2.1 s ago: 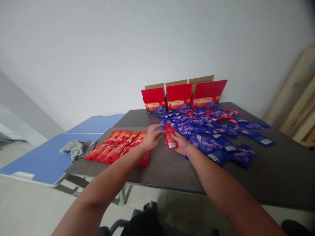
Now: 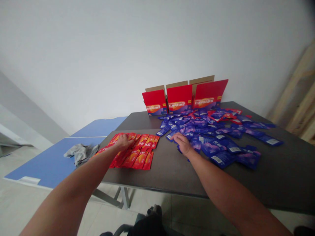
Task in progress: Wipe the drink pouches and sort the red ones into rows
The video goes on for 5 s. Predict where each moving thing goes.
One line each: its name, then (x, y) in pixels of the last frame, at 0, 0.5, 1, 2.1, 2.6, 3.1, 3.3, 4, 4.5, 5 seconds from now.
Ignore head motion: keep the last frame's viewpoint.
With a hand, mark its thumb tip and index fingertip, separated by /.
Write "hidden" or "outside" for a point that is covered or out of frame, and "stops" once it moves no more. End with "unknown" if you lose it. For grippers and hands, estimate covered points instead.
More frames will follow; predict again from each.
red drink pouch: hidden hidden hidden (213, 113) (203, 117) (188, 122) (180, 124) (176, 131) (167, 135) (167, 132)
left hand: (134, 139)/(128, 138) (135, 139)/(129, 137) (176, 139)/(174, 142) (187, 148)/(185, 151) (186, 148)/(185, 152) (185, 143)/(183, 149) (181, 138)/(182, 144) (173, 134)/(178, 138) (175, 134)/(176, 134) (173, 135)/(168, 131)
right hand: (174, 137)/(171, 140) (174, 137)/(172, 141) (180, 134)/(180, 140) unknown

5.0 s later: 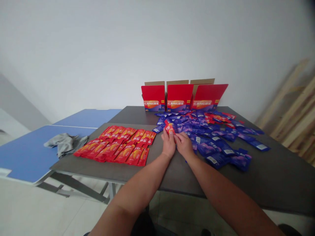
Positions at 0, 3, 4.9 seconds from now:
red drink pouch: (169, 128) (106, 150) hidden
left hand: (171, 132)/(165, 129) (112, 150)/(115, 148) (183, 144)/(184, 147)
right hand: (175, 136)/(172, 138) (174, 145)/(169, 143) unknown

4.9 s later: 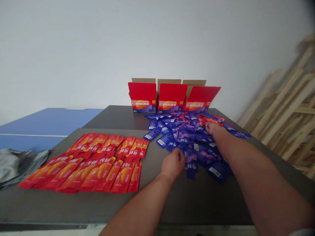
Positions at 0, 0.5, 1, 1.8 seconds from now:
red drink pouch: (205, 121) (206, 121) (207, 120) (166, 144)
left hand: (182, 154)/(182, 157) (182, 154)/(182, 156) (181, 152)/(181, 156) (164, 140)/(168, 138)

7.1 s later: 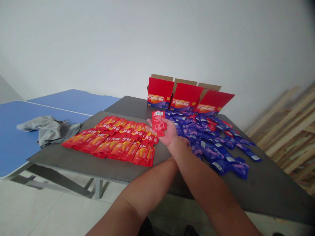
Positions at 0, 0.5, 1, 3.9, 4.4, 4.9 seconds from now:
red drink pouch: (159, 123) (148, 130) (147, 134) stops
right hand: (162, 118)/(157, 119) (150, 133)/(150, 129) (150, 135)/(150, 133) unknown

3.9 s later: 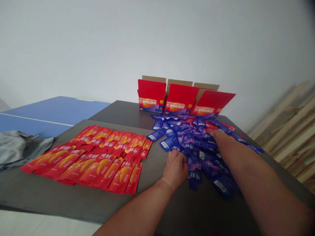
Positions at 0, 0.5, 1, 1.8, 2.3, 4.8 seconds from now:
red drink pouch: hidden hidden (202, 125) (179, 145) (181, 144) hidden
left hand: (182, 164)/(186, 164) (182, 163)/(186, 164) (180, 159)/(183, 158) (181, 146)/(175, 144) (183, 154)/(173, 140) (180, 163)/(176, 169)

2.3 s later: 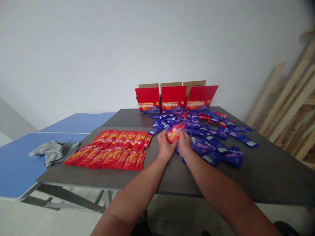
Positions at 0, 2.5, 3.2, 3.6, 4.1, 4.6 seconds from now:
left hand: (176, 140)/(167, 130) (174, 147)/(171, 151) (178, 149)/(177, 153) stops
right hand: (180, 129)/(176, 131) (175, 132)/(174, 135) (196, 121)/(195, 124) (204, 113)/(205, 113) (209, 115)/(206, 114) (200, 115)/(202, 115)

